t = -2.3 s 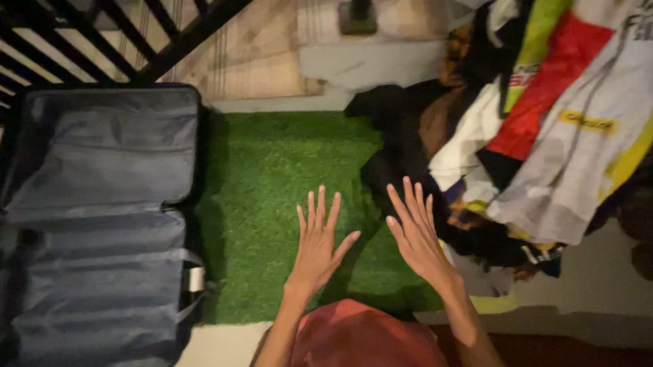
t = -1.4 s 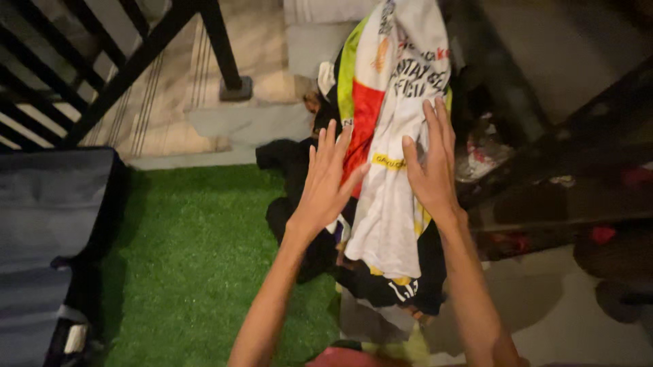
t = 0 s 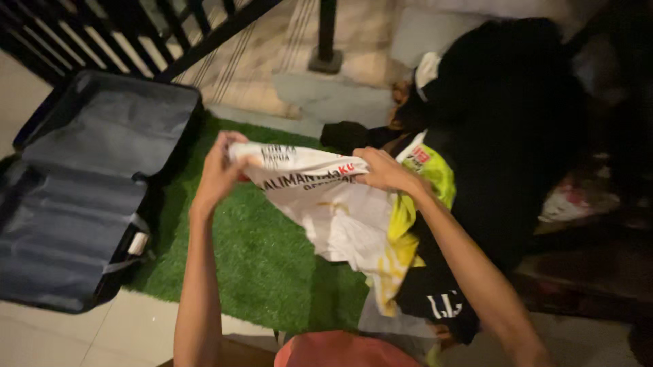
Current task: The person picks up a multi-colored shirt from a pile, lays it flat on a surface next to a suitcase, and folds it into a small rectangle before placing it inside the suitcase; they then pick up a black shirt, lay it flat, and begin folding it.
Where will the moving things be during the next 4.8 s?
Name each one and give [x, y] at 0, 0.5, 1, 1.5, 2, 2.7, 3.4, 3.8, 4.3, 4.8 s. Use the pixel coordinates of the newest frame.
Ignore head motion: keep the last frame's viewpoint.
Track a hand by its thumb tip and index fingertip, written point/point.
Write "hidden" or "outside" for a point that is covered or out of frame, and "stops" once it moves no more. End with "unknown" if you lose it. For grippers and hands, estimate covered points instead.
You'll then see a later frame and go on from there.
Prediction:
white, red and lime-green jersey: [352, 204] [276, 212] [215, 218] [258, 195] [275, 213] [267, 230] [234, 195] [251, 186] [264, 163] [238, 123]
left hand: [246, 160]/[242, 144] [182, 198]/[174, 184] [108, 199]/[117, 176] [213, 186]/[200, 172] [223, 253]/[227, 251] [187, 283]/[183, 297] [235, 229]/[236, 213] [277, 252]/[272, 238] [140, 190]/[141, 180] [82, 90]/[65, 75]
right hand: [354, 179]/[355, 162] [325, 189]/[326, 178] [311, 200]/[318, 185] [327, 189]/[334, 175] [328, 266]/[337, 267] [333, 305]/[344, 297] [237, 233]/[226, 208] [248, 156]/[255, 155] [366, 95]/[372, 92] [376, 110]/[381, 101]

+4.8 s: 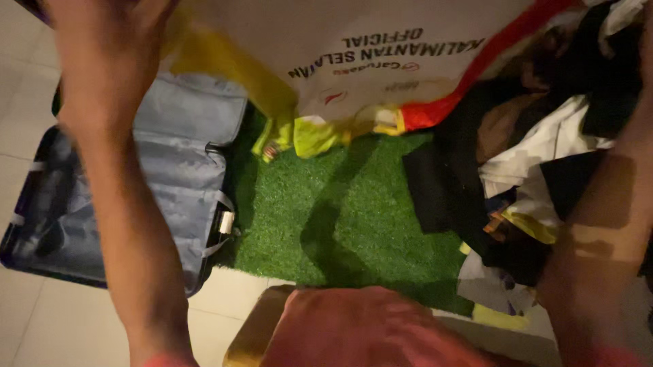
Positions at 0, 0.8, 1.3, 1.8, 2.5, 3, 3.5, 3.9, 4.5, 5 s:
white, red and lime-green jersey: [362, 61] [347, 172] [344, 180] [347, 188] [343, 179] [343, 177] [341, 176] [339, 178] [339, 183] [338, 187]
left hand: [167, 20]/outside [285, 271]/[281, 261] [289, 227]/[282, 215] [298, 138]/[286, 123] [306, 130]/[295, 109] [309, 117]/[299, 104] [325, 130]/[311, 108] [313, 189]/[297, 169] [282, 248]/[261, 237] [277, 282]/[262, 275]
right hand: [571, 37]/[582, 22] [438, 257]/[431, 250] [432, 207]/[429, 204] [414, 140]/[419, 122] [391, 124]/[396, 104] [386, 114]/[385, 97] [364, 125]/[368, 105] [379, 179]/[386, 159] [406, 246]/[410, 225] [419, 282]/[423, 276]

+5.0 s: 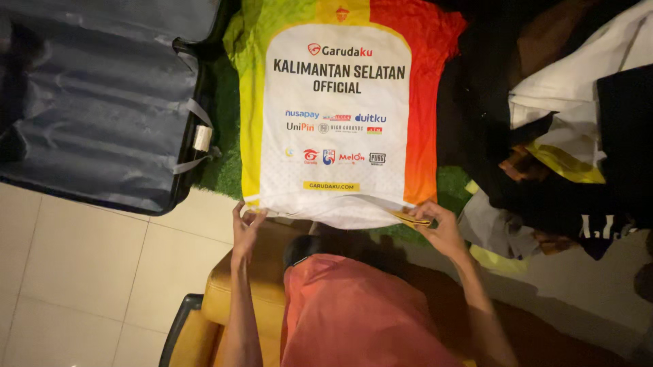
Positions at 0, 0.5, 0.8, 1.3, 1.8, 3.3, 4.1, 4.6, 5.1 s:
white, red and lime-green jersey: [337, 114] [340, 127] [342, 126] [340, 85] [341, 89] [343, 104] [339, 98] [338, 100] [335, 92]
left hand: [265, 214]/[251, 205] [257, 248]/[254, 248] [240, 228]/[231, 208] [240, 133]/[229, 124] [246, 166]/[239, 165] [245, 186]/[229, 174] [285, 139]/[262, 114] [318, 113]/[305, 85] [307, 73]/[287, 45]
right hand: [415, 225]/[419, 219] [436, 253]/[439, 246] [448, 209]/[449, 198] [455, 120]/[468, 106] [439, 176]/[446, 173] [442, 186]/[453, 182] [403, 142]/[416, 117] [374, 110]/[378, 83] [387, 63]/[395, 35]

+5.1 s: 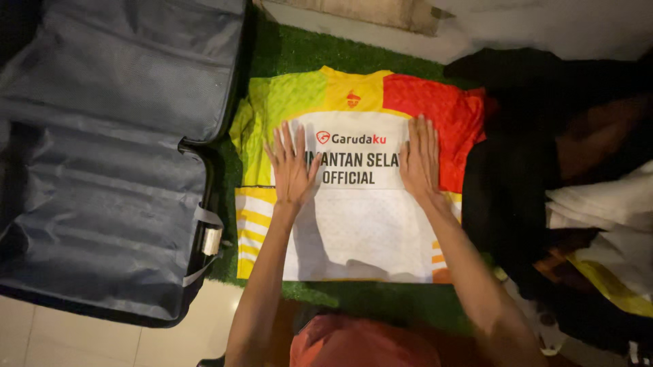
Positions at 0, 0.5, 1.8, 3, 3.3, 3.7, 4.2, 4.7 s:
white, red and lime-green jersey: [349, 177] [349, 177] [342, 177] [385, 177] stops
left hand: [319, 156]/[298, 128] [268, 141]/[240, 135] [251, 253]/[242, 249] [346, 255]/[339, 247] [345, 257]/[339, 248] [342, 259]/[338, 251] [350, 271]/[344, 253] [351, 259]/[350, 246]
right hand: [404, 147]/[413, 121] [392, 127]/[392, 109] [313, 94]/[320, 86] [374, 192]/[376, 201] [348, 209]/[345, 211] [354, 205]/[367, 192] [400, 134]/[413, 123] [399, 117]/[407, 115]

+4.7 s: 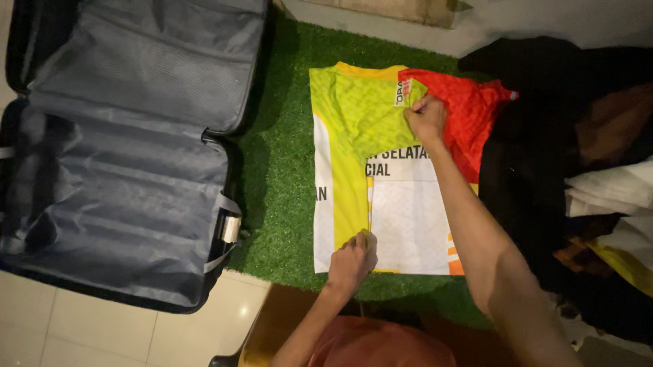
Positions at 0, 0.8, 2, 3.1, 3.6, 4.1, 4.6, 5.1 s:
white, red and lime-green jersey: [396, 171] [393, 170] [399, 178] [399, 178] [396, 178] [395, 168] [393, 153] [394, 157]
left hand: [364, 248]/[364, 236] [368, 247]/[364, 235] [322, 243]/[312, 237] [317, 201]/[309, 195] [309, 93]/[298, 87] [319, 72]/[311, 72] [331, 98]/[322, 80] [352, 110]/[325, 78]
right hand: [410, 110]/[417, 108] [422, 94]/[428, 90] [382, 218]/[389, 226] [420, 196]/[420, 199] [436, 108]/[447, 97] [447, 96]/[452, 98] [404, 115]/[409, 98] [358, 146]/[372, 107]

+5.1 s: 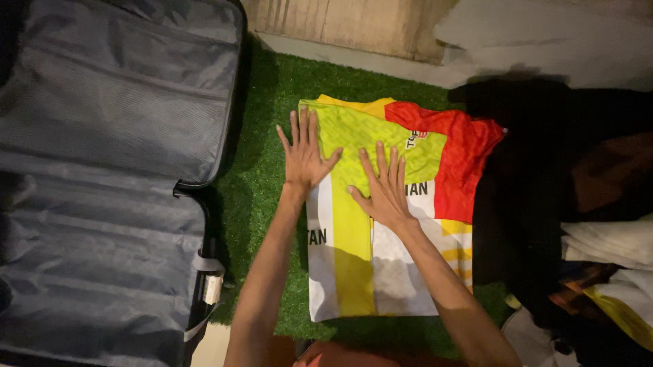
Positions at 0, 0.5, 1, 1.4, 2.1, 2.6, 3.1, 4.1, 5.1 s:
left hand: [342, 148]/[311, 112] [351, 150]/[327, 114] [396, 184]/[400, 175] [370, 185]/[370, 178] [367, 207]/[366, 182] [364, 204]/[356, 193] [332, 191]/[325, 185] [315, 115]/[311, 115] [346, 168]/[324, 135]
right hand: [350, 189]/[365, 149] [386, 168]/[395, 144] [432, 137]/[439, 138] [402, 113]/[405, 113] [372, 129]/[374, 120] [384, 118]/[388, 106] [359, 179]/[363, 141] [355, 201]/[344, 188] [350, 166]/[363, 126]

